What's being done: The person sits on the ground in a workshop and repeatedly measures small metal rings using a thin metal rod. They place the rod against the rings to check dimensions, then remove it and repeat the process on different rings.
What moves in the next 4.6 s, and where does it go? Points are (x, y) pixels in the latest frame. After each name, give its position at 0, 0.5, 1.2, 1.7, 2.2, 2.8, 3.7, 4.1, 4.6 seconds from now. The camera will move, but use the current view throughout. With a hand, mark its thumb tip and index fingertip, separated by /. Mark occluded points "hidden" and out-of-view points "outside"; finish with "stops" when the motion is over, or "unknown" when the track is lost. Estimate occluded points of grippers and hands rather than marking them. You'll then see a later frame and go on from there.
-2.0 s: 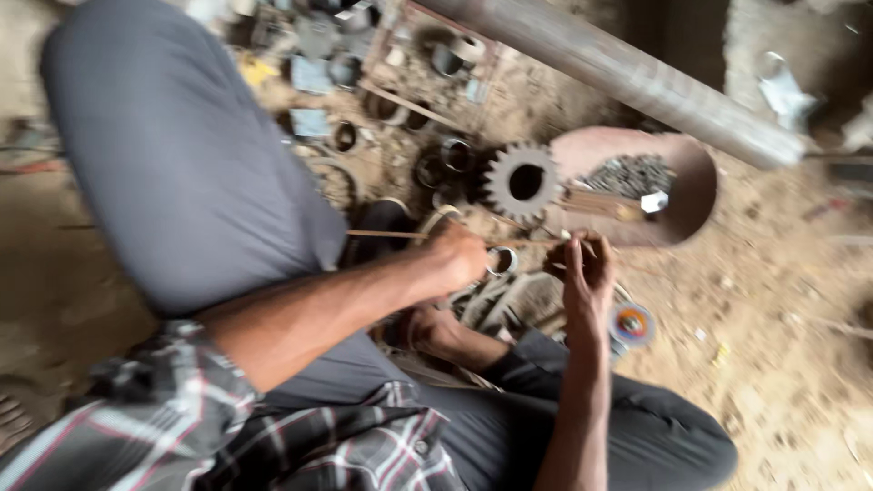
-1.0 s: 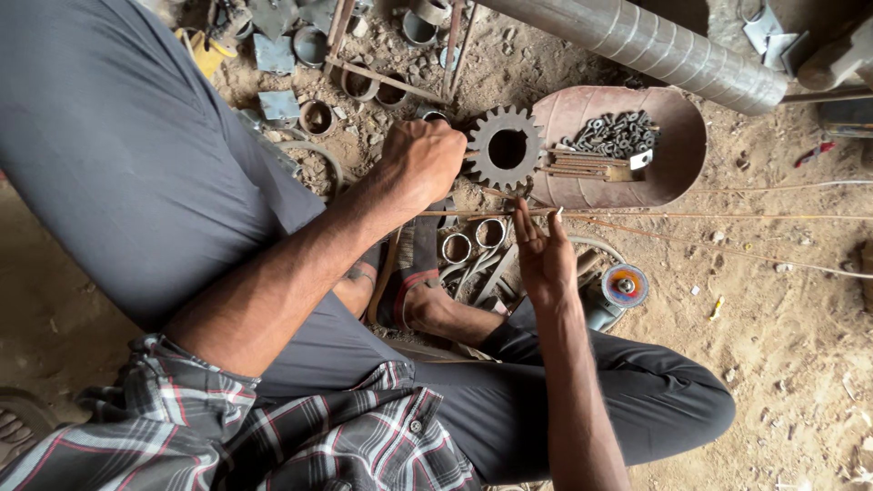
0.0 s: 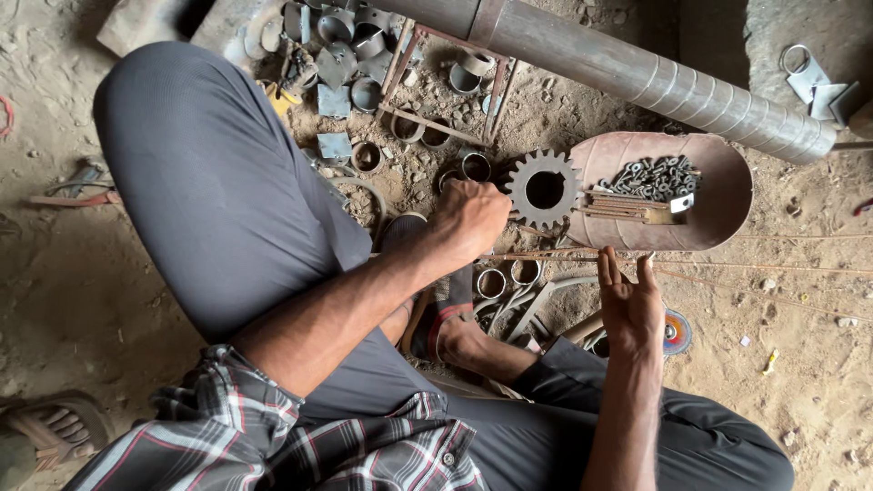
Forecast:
small white chalk piece: (649, 256) (719, 287) hidden hidden hidden hidden hidden hidden hidden
left hand: (483, 204)/(475, 217) (487, 210)/(484, 216) (479, 222)/(483, 215) (484, 218)/(488, 208) (493, 216)/(493, 208) stops
right hand: (649, 261)/(630, 261) (719, 291)/(724, 286) (625, 249)/(622, 245) (518, 255)/(521, 251) (507, 258)/(512, 251) stops

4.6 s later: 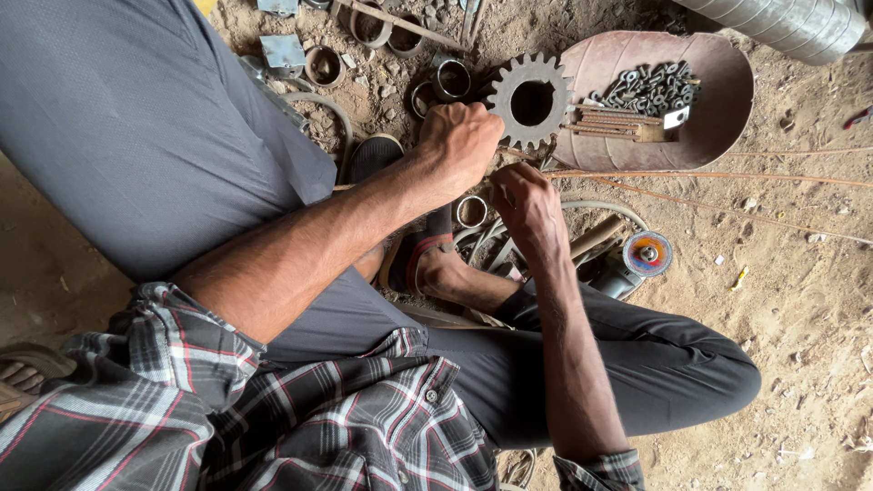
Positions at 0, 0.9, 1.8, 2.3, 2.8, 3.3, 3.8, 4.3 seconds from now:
right hand: (493, 191)/(494, 185) (498, 182)/(501, 180) (532, 178)/(529, 170) (569, 180)/(569, 175) (567, 184)/(565, 188) (567, 180)/(564, 177) (567, 181)/(564, 181) (568, 196)/(566, 191)

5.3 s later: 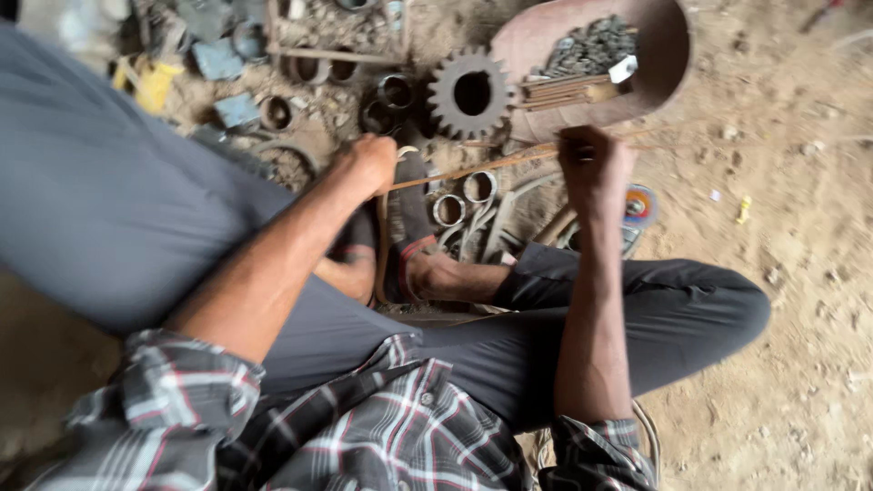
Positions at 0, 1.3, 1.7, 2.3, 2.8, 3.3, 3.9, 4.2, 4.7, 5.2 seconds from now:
long thin rusty metal rods: (539, 153) (639, 150) (653, 147) (569, 146) (558, 150) (543, 141) (544, 143) (544, 143) (548, 144) (552, 146)
small white chalk piece: hidden (556, 120) (556, 123) (589, 113) (572, 114) (555, 118) (549, 123) (548, 121) (557, 120) (560, 123)
left hand: (372, 183)/(370, 171) (364, 181)/(362, 166) (367, 162)/(369, 160) (377, 159)/(385, 156) (388, 169)/(388, 171) (395, 162)/(395, 172) (399, 173)/(399, 172) (398, 169)/(399, 168) (411, 163)/(414, 157) (435, 174)/(436, 164)
right hand: (558, 140)/(555, 133) (558, 132)/(559, 124) (556, 135)/(558, 124) (593, 123)/(597, 116) (576, 123)/(578, 115) (562, 129)/(563, 122) (559, 132)/(562, 124) (557, 129)/(561, 125) (562, 130)/(565, 121) (565, 135)/(568, 127)

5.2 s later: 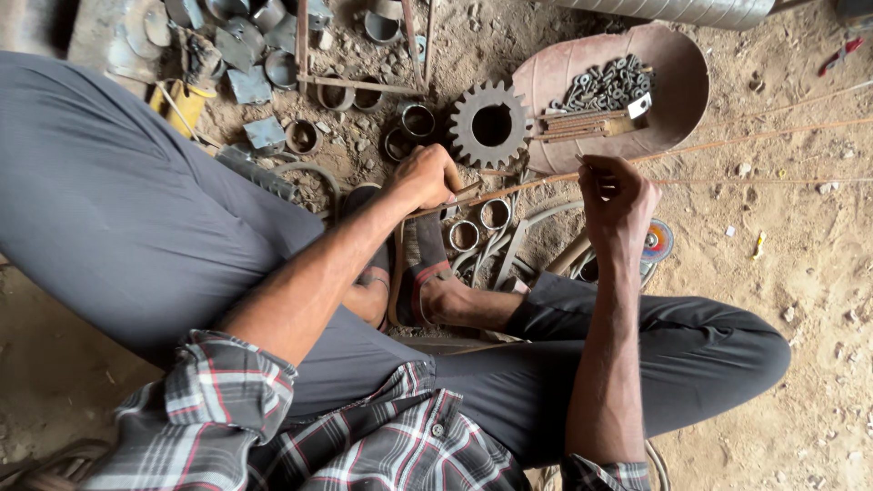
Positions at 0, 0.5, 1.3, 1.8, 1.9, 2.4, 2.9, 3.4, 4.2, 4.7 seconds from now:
long thin rusty metal rods: (570, 177) (563, 176) (563, 179) (624, 189) (618, 188) (651, 165) (660, 158) (565, 173) (564, 168) (562, 165)
left hand: (453, 200)/(454, 190) (438, 204)/(443, 194) (451, 213)/(447, 203) (441, 215)/(439, 205) (440, 215)/(439, 205) (439, 213)/(438, 205) (440, 211)/(439, 201) (451, 202)/(445, 189) (457, 199)/(453, 190) (456, 196)/(449, 186)

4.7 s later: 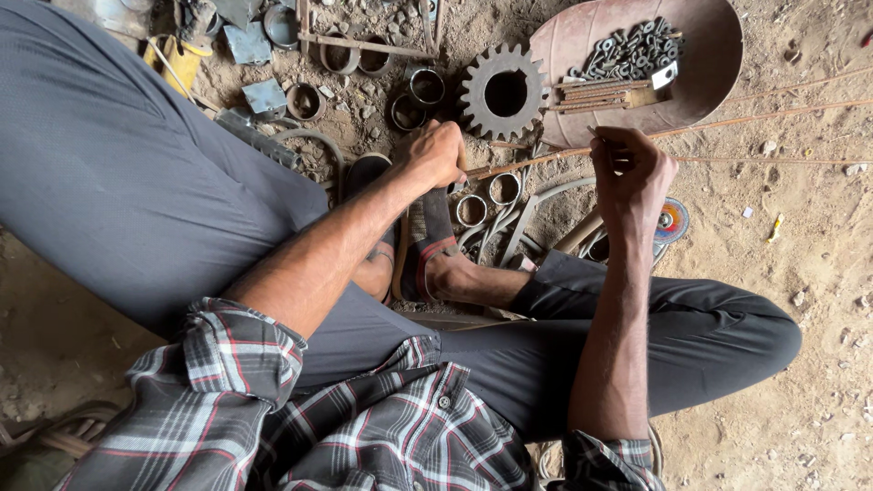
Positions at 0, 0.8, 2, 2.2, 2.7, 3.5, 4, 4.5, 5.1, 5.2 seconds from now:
long thin rusty metal rods: (576, 151) (565, 150) (560, 144) stops
left hand: (463, 180)/(456, 169) (455, 153)/(453, 149) (456, 141)/(453, 140) stops
right hand: (596, 140)/(598, 133) (433, 200)/(434, 187) (421, 197)/(424, 188) (423, 195)/(425, 191) (429, 198)/(426, 186) (414, 227)/(418, 206) (429, 197)/(432, 199) stops

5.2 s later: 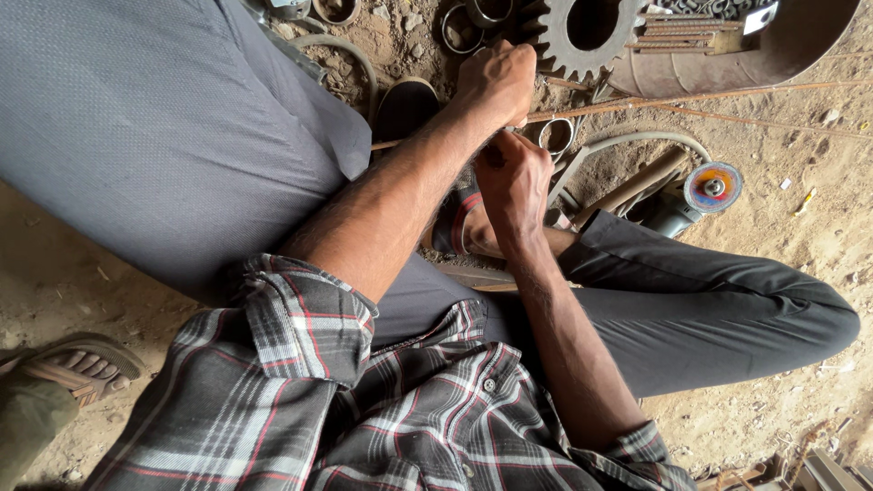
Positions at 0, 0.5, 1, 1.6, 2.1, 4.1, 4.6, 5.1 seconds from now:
left hand: (513, 80)/(510, 78) (514, 80)/(512, 78) (514, 85)/(511, 76) (515, 83)/(511, 75) (514, 87)/(510, 73) (518, 1)/outside (517, 24)/outside (517, 16)/outside
right hand: (487, 150)/(491, 157) (484, 152)/(490, 151) (487, 156)/(491, 155) (492, 156)/(493, 158) (488, 154)/(491, 153) (488, 126)/(494, 120) (489, 119)/(493, 119) (489, 126)/(497, 125)

